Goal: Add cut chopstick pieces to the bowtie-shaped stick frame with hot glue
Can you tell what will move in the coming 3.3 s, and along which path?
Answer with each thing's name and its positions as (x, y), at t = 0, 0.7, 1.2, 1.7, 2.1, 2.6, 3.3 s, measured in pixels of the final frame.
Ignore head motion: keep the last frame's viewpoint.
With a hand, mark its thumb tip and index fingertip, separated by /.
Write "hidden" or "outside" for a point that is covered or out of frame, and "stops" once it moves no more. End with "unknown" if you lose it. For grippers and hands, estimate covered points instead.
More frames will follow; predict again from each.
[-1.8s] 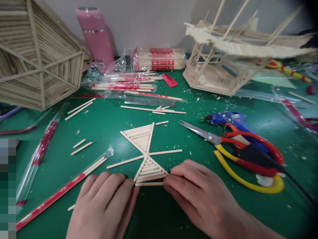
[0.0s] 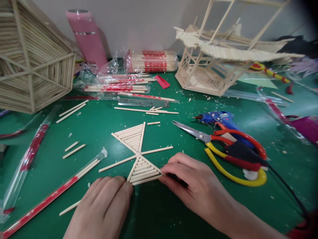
left hand: (128, 196)/(133, 186) (122, 205)/(131, 187) unknown

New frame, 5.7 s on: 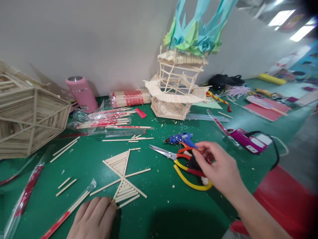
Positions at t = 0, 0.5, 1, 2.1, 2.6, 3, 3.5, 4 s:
blue hot glue gun: (184, 139) (184, 140) (224, 119) (149, 200) (146, 201) stops
right hand: (194, 152)/(194, 148) (188, 145)/(188, 144) (223, 131)/(223, 138) (156, 219)/(149, 203) (155, 219)/(147, 207) (156, 216)/(148, 204) (155, 216)/(147, 206) (156, 216)/(147, 204)

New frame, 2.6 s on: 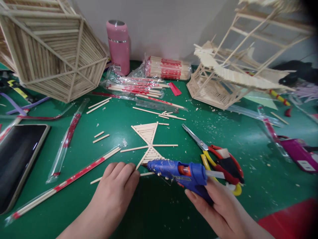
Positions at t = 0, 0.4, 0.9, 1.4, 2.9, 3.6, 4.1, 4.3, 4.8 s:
blue hot glue gun: (186, 175) (188, 172) (187, 173) (186, 174) (198, 176) (207, 176) (208, 176) (208, 175) (213, 175)
left hand: (137, 175)/(140, 176) (137, 174)/(139, 176) (137, 175)/(140, 177) (137, 176)/(140, 177) (133, 179)/(140, 174) (132, 180)/(140, 174) stops
right hand: (190, 193)/(181, 180) (191, 190)/(183, 178) (191, 190)/(183, 180) (191, 191)/(182, 177) (203, 196)/(195, 180) (209, 196)/(202, 184) (210, 196)/(202, 182) (210, 194)/(202, 183) (215, 196)/(206, 174)

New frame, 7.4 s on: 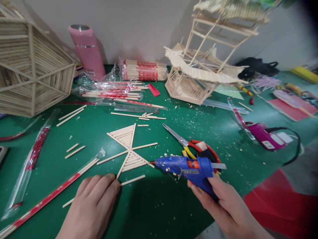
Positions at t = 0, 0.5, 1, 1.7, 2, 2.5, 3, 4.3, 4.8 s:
cut chopstick piece: (133, 180) (133, 180) (133, 180) (133, 199) (131, 169) (130, 169) (129, 171) (136, 168) (136, 169)
blue hot glue gun: (193, 169) (198, 156) (201, 142) (205, 127) stops
left hand: (112, 194)/(122, 183) (112, 190)/(123, 183) (111, 189)/(122, 185) (125, 202)/(130, 200) (117, 183)/(119, 175) (117, 180)/(120, 175) (116, 180)/(120, 177) (122, 177)/(121, 171) (122, 176)/(122, 169)
right hand: (195, 191)/(191, 183) (200, 174)/(203, 182) unknown

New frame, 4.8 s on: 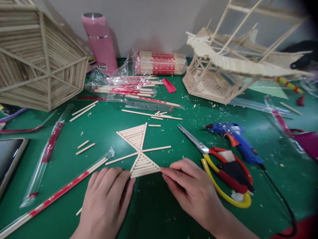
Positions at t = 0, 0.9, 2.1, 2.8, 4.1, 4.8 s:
bowtie-shaped stick frame: (140, 152) (140, 152) (140, 153) (141, 153) (137, 156) (135, 157)
left hand: (130, 180)/(131, 173) (130, 184)/(131, 174) (131, 183)/(131, 174) (131, 181)/(131, 174) (148, 181)/(151, 173) (147, 191)/(153, 180)
right hand: (168, 174)/(158, 171) (169, 175)/(160, 168) (165, 172)/(158, 169) (166, 173)/(158, 172) (164, 181)/(160, 184) (162, 187)/(159, 191)

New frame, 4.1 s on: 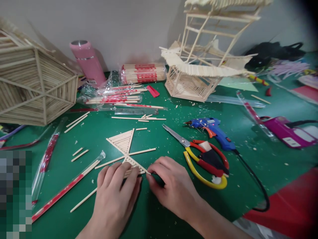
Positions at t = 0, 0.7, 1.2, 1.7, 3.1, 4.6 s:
cut chopstick piece: (139, 173) hidden hidden (130, 173) (140, 179) (139, 179)
left hand: (136, 175)/(139, 169) (133, 182)/(139, 172) (134, 180)/(139, 172) (112, 178)/(111, 171) (129, 168)/(133, 186) (124, 166)/(133, 188)
right hand: (151, 174)/(148, 177) (145, 176)/(143, 180) (144, 175)/(142, 179) (151, 168)/(149, 174) (157, 175)/(150, 170) (158, 173)/(153, 169)

